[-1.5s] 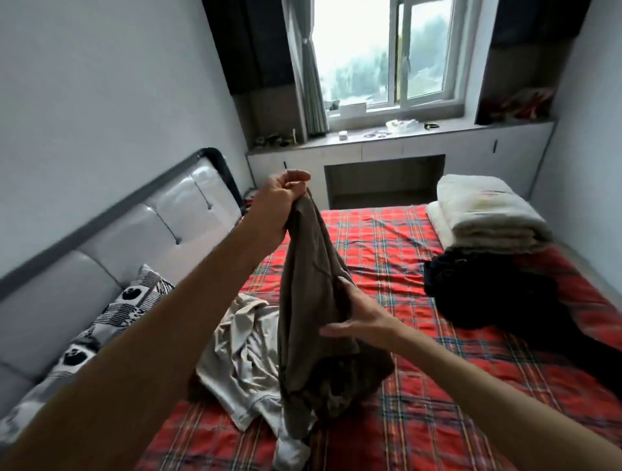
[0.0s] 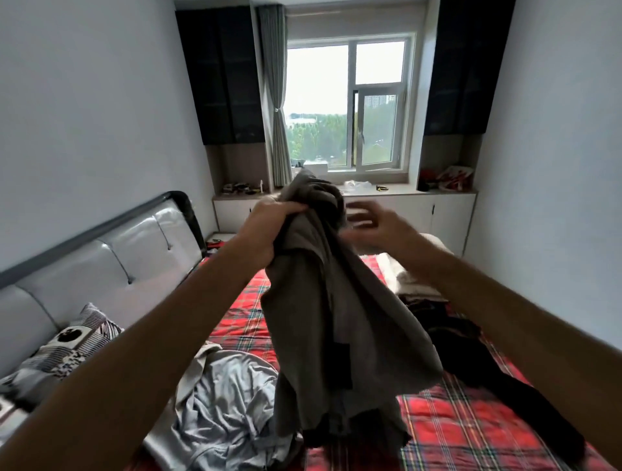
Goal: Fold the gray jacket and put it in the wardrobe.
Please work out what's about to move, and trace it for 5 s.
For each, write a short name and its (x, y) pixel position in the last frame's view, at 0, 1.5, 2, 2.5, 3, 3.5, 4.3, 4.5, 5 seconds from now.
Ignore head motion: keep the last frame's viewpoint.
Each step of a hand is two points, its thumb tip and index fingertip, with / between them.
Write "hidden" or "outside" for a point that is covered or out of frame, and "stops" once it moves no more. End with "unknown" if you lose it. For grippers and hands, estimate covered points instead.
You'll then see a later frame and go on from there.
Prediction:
gray hooded jacket: (335, 320) (346, 321) (291, 309) (312, 279) (380, 286) (462, 274) (493, 426) (457, 405) (416, 462)
left hand: (307, 211)/(311, 203) (328, 204)/(340, 200) (284, 197)/(297, 193) (290, 279)/(289, 271) (318, 267)/(313, 272) (380, 210)/(378, 211) (385, 310)/(393, 319) (370, 317)/(380, 324) (358, 420)/(361, 428)
right hand: (340, 238)/(343, 212) (383, 293)/(378, 258) (360, 286)/(365, 288) (358, 89)/(330, 98) (468, 141)/(454, 133) (524, 155)/(528, 127) (541, 232)/(531, 218) (489, 228)/(475, 216) (429, 361)/(421, 350)

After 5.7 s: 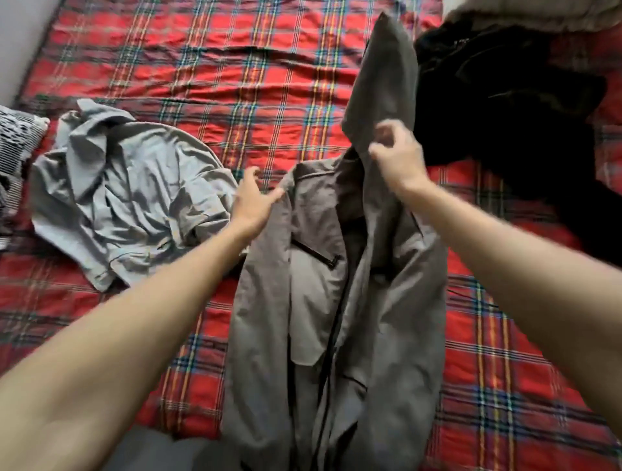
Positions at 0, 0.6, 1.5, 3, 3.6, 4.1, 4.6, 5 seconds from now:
gray hooded jacket: (340, 291) (327, 298) (330, 299) (341, 297) (348, 306) (351, 306) (366, 309) (350, 303)
left hand: (282, 206)/(258, 189) (209, 321)/(218, 311) (342, 379)/(342, 351) (350, 338)/(326, 326) (340, 344)/(333, 347) (363, 340)/(355, 352) (275, 357)/(260, 343) (254, 367)/(259, 369)
right hand: (367, 166)/(369, 153) (308, 341)/(316, 324) (388, 429)/(395, 431) (567, 318)/(563, 321) (446, 397)/(443, 386) (373, 396)/(373, 381) (429, 405)/(425, 387) (371, 461)/(373, 444)

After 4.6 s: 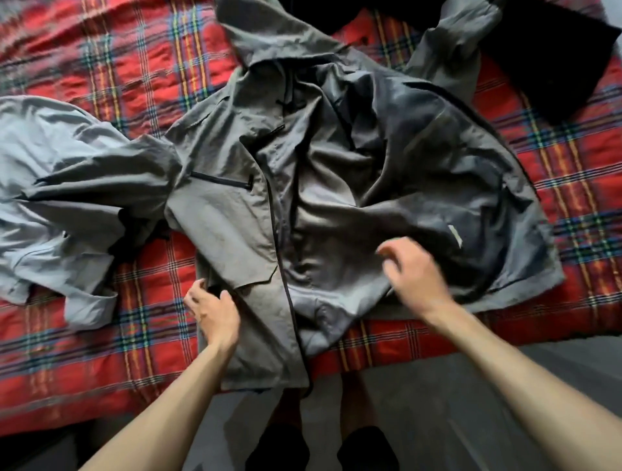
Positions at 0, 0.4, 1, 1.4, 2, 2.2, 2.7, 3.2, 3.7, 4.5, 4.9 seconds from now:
gray hooded jacket: (296, 209) (284, 212) (276, 222) (280, 230) (277, 224) (279, 227) (288, 227) (275, 233) (278, 232) (274, 210) (269, 197)
left hand: (223, 295)/(204, 288) (208, 313)/(214, 314) (208, 356)/(208, 341) (200, 366)/(211, 367) (216, 371)/(214, 376) (210, 374)/(210, 381) (230, 395)/(230, 389) (204, 396)/(203, 387) (194, 306)/(188, 314) (196, 138)/(188, 136) (219, 112)/(213, 101)
right hand: (384, 275)/(377, 261) (352, 353)/(348, 337) (346, 307)/(344, 302) (313, 359)/(312, 349) (313, 341)/(318, 337) (314, 351)/(320, 355) (366, 387)/(343, 361) (315, 374)/(306, 358) (264, 269)/(277, 272) (260, 128)/(263, 124) (259, 117)/(255, 112)

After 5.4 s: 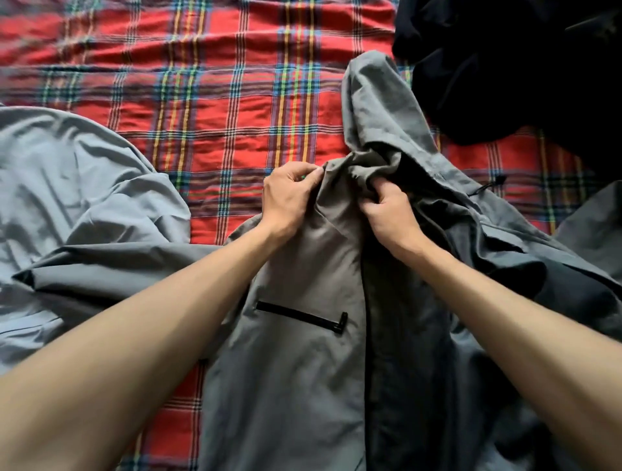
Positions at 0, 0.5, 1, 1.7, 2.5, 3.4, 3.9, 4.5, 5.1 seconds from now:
gray hooded jacket: (367, 335) (366, 335) (358, 331) (343, 336) (359, 362) (362, 411) (379, 403) outside (374, 422)
left hand: (321, 169)/(324, 174) (325, 185)/(320, 191) (220, 258)/(198, 257) (179, 276)/(174, 246) (254, 434)/(232, 386) outside outside outside outside
right hand: (358, 200)/(350, 187) (343, 181)/(343, 178) (347, 201)/(380, 187) (349, 199)/(370, 197) (356, 336)/(362, 339) outside outside outside outside

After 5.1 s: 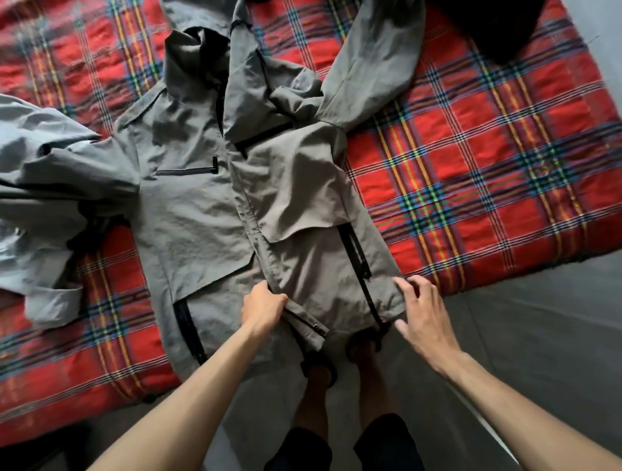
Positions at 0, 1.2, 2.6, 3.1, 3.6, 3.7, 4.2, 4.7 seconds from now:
gray hooded jacket: (248, 204) (251, 205) (256, 176) (253, 169) (253, 168) (252, 165) (247, 176) (248, 175)
left hand: (282, 299)/(282, 295) (284, 301)/(285, 298) (255, 95)/(263, 76) (272, 83)/(266, 89) (267, 75)/(262, 84) (251, 68)/(247, 80) (208, 91)/(208, 103) (218, 95)/(207, 100)
right hand: (398, 330)/(397, 284) (417, 290)/(422, 278) (305, 63)/(299, 70) (273, 63)/(273, 72) (272, 66)/(260, 60) (274, 58)/(268, 62) (311, 32)/(315, 35) (303, 62)/(305, 59)

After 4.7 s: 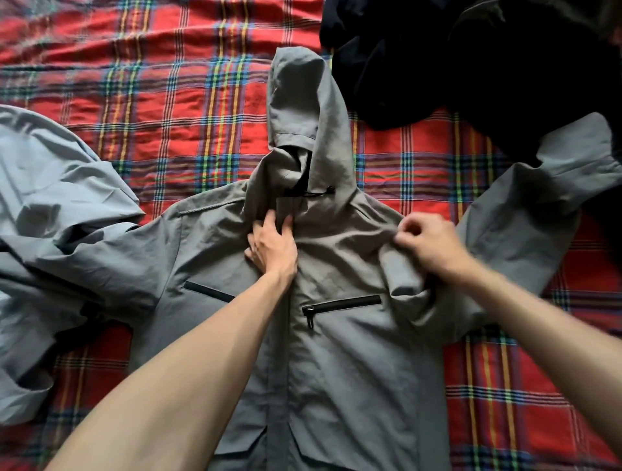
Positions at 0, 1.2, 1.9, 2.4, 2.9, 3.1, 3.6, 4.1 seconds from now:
gray hooded jacket: (287, 335) (296, 349) (295, 349) (294, 352) (292, 350) (291, 348) (283, 346) (286, 344)
left hand: (287, 216)/(273, 211) (344, 268)/(322, 237) (310, 261)/(296, 265) (282, 281)/(264, 275) (277, 278)/(271, 274) (286, 266)/(281, 276) (281, 248)/(274, 255) (309, 281)/(297, 240)
right hand: (401, 226)/(406, 227) (439, 257)/(449, 256) (296, 399)/(286, 371) (290, 405)/(291, 388) (294, 381)/(291, 365) (293, 380)/(290, 369) (263, 409)/(273, 400) (326, 352)/(334, 312)

